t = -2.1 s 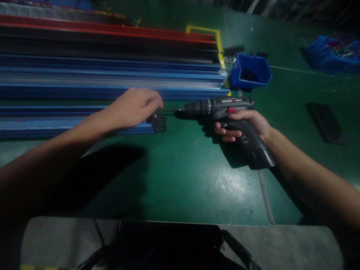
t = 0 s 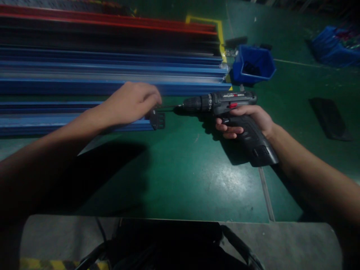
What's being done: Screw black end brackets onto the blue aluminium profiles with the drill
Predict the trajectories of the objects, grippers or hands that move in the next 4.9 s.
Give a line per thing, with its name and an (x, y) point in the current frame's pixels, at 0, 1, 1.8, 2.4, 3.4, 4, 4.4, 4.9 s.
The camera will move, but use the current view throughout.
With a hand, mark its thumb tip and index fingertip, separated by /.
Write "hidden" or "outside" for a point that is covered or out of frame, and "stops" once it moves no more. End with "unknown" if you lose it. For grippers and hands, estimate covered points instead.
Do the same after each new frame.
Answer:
right hand: (228, 113)/(219, 119) (232, 113)/(219, 120) (232, 113)/(219, 119) (228, 114)/(218, 118) (231, 114)/(221, 119) (229, 114)/(219, 121) (230, 118)/(222, 122) (229, 121)/(223, 125)

